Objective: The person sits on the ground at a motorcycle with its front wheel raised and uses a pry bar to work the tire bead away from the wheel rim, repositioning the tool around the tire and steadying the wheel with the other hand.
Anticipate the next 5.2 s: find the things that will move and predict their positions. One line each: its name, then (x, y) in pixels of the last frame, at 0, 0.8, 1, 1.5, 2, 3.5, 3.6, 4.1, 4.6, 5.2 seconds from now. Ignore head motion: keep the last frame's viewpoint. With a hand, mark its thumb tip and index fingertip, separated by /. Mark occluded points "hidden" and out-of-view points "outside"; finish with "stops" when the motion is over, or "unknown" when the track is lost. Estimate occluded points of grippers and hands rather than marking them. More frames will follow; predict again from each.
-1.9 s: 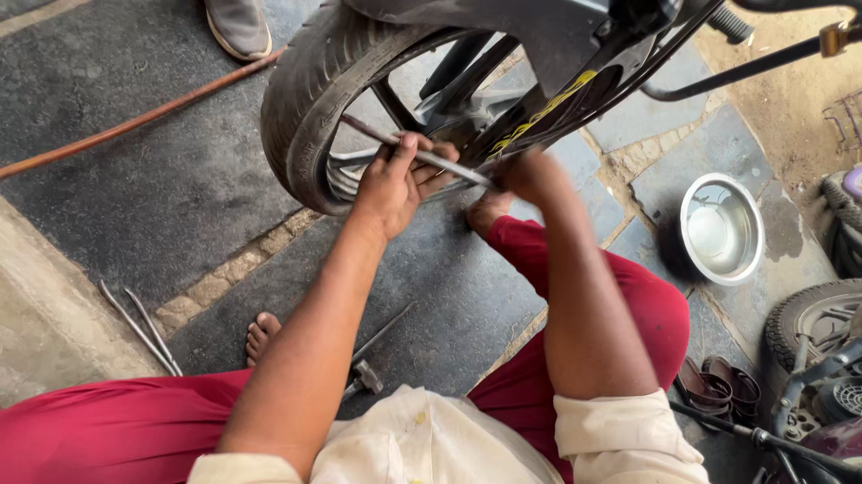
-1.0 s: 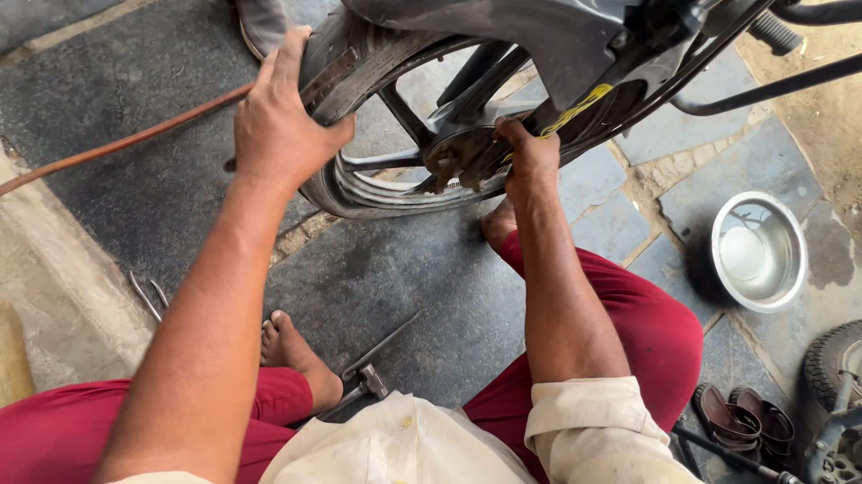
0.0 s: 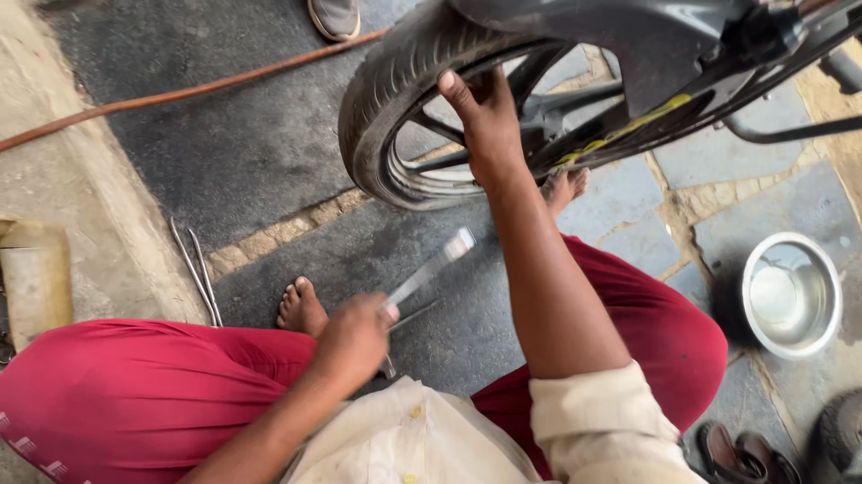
metal tire pry bar with hooked end: (401, 292) (316, 196) (324, 173) (329, 106) (325, 123) (428, 176) (430, 174) (421, 170) (431, 175) (460, 145)
left hand: (393, 308)/(383, 313) (314, 215)/(291, 220) (323, 189)/(297, 196) (319, 118)/(277, 124) (328, 128)/(296, 139) (436, 174)/(449, 205) (442, 170)/(453, 200) (443, 157)/(438, 170) (453, 171)/(443, 176) (419, 205)/(363, 175)
right hand: (447, 83)/(463, 61) (436, 73)/(444, 51) (435, 73)/(444, 53) (433, 70)/(446, 52) (436, 58)/(452, 41) (447, 74)/(448, 49) (447, 74)/(447, 48) (446, 76)/(449, 49) (431, 96)/(443, 74) (472, 156)/(467, 151)

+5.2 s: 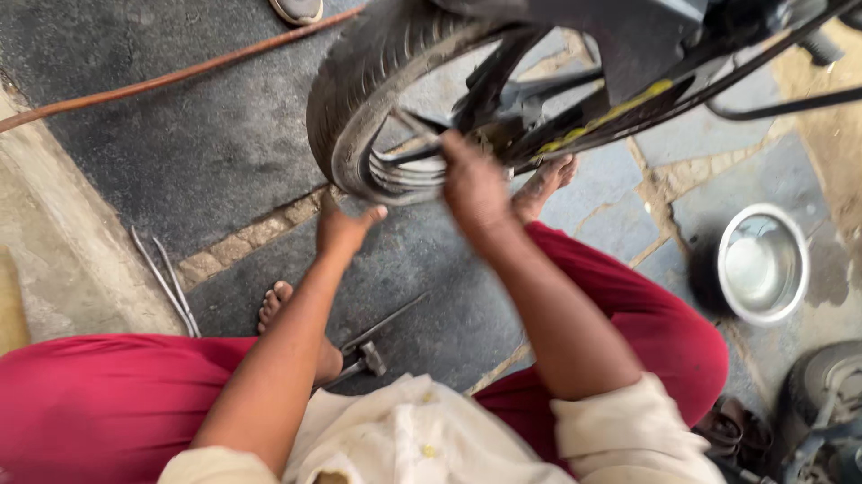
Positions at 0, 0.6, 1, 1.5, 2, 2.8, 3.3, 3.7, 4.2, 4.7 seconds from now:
metal tire pry bar with hooked end: (438, 136) (527, 238) (449, 226) (405, 248) (280, 155) (295, 77) (276, 40) (348, 258) (357, 118) (417, 69)
motorcycle front wheel with black tire: (474, 110) (494, 102) (482, 107) (482, 107) (470, 110) (477, 101) (480, 104) (475, 102) (486, 102) (503, 103)
left hand: (398, 201)/(336, 171) (417, 113)/(351, 27) (379, 191)/(369, 190) (406, 250)/(403, 245) (286, 128)/(309, 132) (322, 69)/(311, 66) (289, 37)/(290, 46) (349, 264)/(341, 246) (352, 133)/(329, 140) (373, 91)/(361, 101)
right hand: (450, 147)/(445, 142) (527, 244)/(525, 238) (442, 238)/(450, 246) (421, 245)/(427, 247) (526, 147)/(545, 124) (488, 149)/(493, 138) (412, 183)/(421, 175) (480, 70)/(482, 48) (477, 38)/(470, 21) (473, 32)/(469, 7)

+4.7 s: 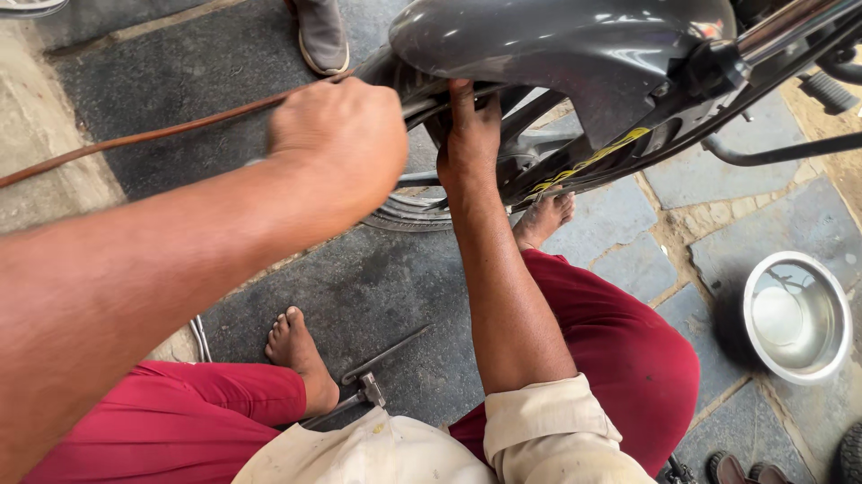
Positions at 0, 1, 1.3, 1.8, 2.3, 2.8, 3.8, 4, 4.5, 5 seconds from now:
metal tire pry bar with hooked end: (408, 110) (358, 122) (404, 86) (423, 158) (437, 160) (401, 168) (330, 183) (357, 223) (402, 206) (389, 193)
motorcycle front wheel with black tire: (492, 141) (484, 140) (483, 135) (485, 136) (479, 132) (477, 132) (474, 133) (469, 134) (468, 136) (476, 128)
left hand: (367, 129)/(359, 138) (352, 129)/(331, 142) (393, 99)/(368, 115) (439, 158)/(426, 176) (450, 156)/(439, 155) (380, 243)/(367, 232) (334, 192)/(323, 204) (368, 223)/(370, 242) (412, 176)/(428, 206) (408, 163)/(407, 167)
right hand: (466, 80)/(468, 59) (458, 79)/(464, 64) (452, 78)/(463, 61) (440, 76)/(443, 63) (446, 104)/(444, 75) (461, 117)/(460, 73) (399, 113)/(441, 89) (400, 122)/(437, 95) (396, 141)/(430, 107) (411, 174)/(440, 145)

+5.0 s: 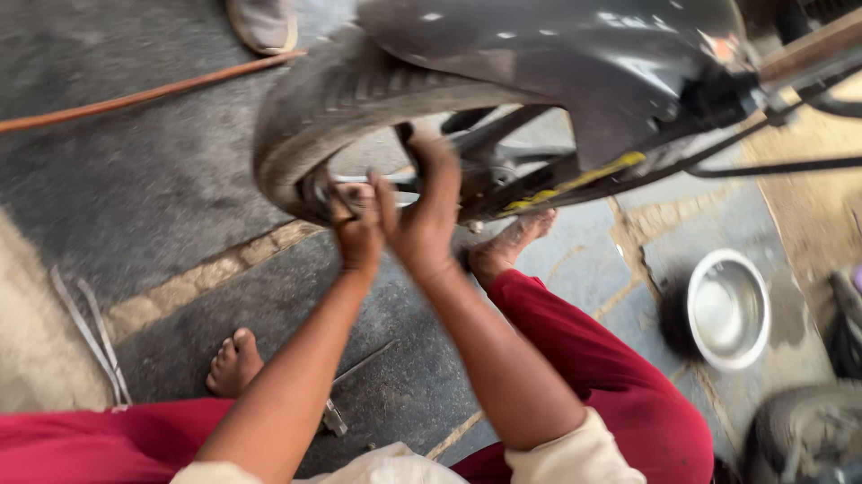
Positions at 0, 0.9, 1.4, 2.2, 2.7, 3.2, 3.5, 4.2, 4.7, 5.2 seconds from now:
metal tire pry bar with hooked end: (347, 204) (350, 213) (390, 188) (272, 241) (244, 193) (321, 246) (361, 231) (285, 285) (239, 187) (218, 155)
motorcycle front wheel with black tire: (451, 137) (440, 158) (447, 157) (449, 146) (446, 139) (437, 142) (440, 141) (439, 144) (436, 151) (432, 152)
left hand: (371, 171)/(368, 174) (372, 188)/(369, 200) (409, 196)/(394, 202) (276, 255)/(263, 245) (239, 206)/(221, 223) (343, 236)/(338, 264) (383, 202)/(392, 243) (302, 262)/(306, 262) (234, 138)/(263, 151) (238, 127)/(261, 139)
right hand: (376, 188)/(410, 155) (479, 198)/(497, 190) (427, 206)/(433, 201) (359, 197)/(377, 191) (344, 123)/(361, 102) (334, 134)/(358, 111) (332, 152)/(354, 117) (335, 240)/(348, 216) (450, 222)/(448, 207) (411, 214)/(415, 198)

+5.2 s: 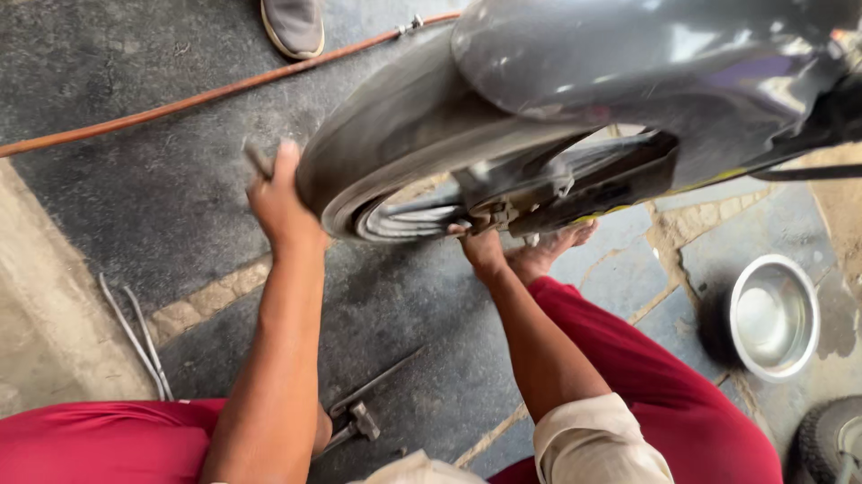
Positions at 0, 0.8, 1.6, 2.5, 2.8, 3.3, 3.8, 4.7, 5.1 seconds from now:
metal tire pry bar with hooked end: (265, 168) (290, 402) (309, 268) (401, 281) (409, 265) (412, 240) (291, 290) (314, 282) (369, 307)
motorcycle front wheel with black tire: (478, 161) (491, 172) (497, 169) (487, 172) (483, 170) (488, 154) (496, 160) (492, 160) (485, 163)
left hand: (286, 139)/(306, 150) (320, 341)/(301, 348) (309, 282)/(287, 293) (419, 274)/(422, 301) (425, 246)/(435, 279) (429, 217)/(432, 235) (303, 296)/(293, 301) (336, 268)/(330, 291) (369, 282)/(377, 306)
right hand: (448, 220)/(451, 203) (387, 228)/(411, 237) (417, 164)/(432, 123) (405, 189)/(406, 144) (399, 195)/(410, 139) (399, 187)/(406, 135) (406, 176)/(407, 126) (389, 170)/(402, 126) (388, 178)/(401, 142)

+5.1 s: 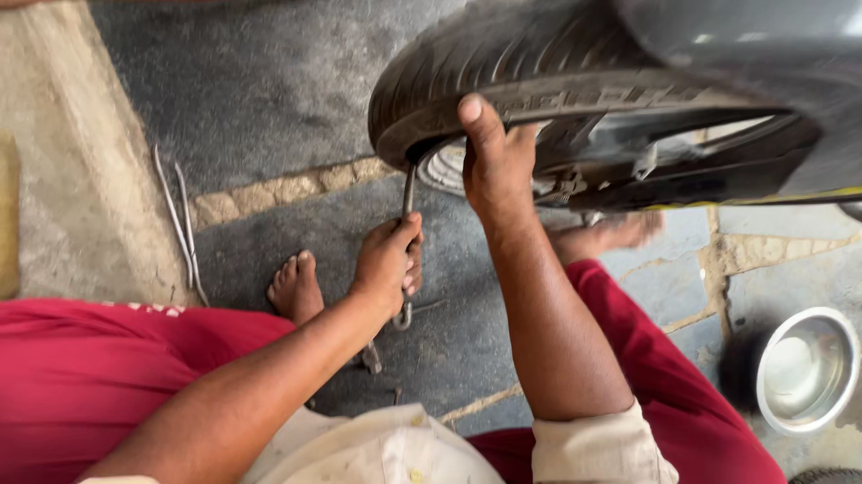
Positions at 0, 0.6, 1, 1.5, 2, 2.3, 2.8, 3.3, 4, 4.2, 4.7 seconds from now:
metal tire pry bar with hooked end: (407, 242) (434, 224) (443, 218) (439, 202) (436, 187) (454, 186) (477, 214) (471, 213) (408, 183) (387, 185) (358, 121)
motorcycle front wheel with black tire: (572, 118) (583, 122) (583, 118) (581, 114) (561, 115) (565, 110) (552, 128) (551, 130) (569, 106) (586, 107) (583, 115)
left hand: (414, 217)/(415, 242) (431, 189)/(438, 220) (433, 180)/(445, 218) (508, 163)/(508, 178) (456, 156)/(454, 135) (454, 145)/(463, 102) (464, 161)/(472, 123) (485, 172)/(493, 130) (416, 191)/(404, 175) (394, 196)/(386, 174) (363, 131)/(346, 133)
right hand: (472, 104)/(489, 74) (479, 78)/(497, 46) (484, 81)/(491, 46) (475, 103)/(488, 77) (545, 232)/(558, 211) (562, 229)/(569, 205) (565, 228)/(563, 203) (523, 198)/(520, 198) (471, 251)/(477, 223) (498, 188)/(517, 179) (512, 34)/(524, 8)

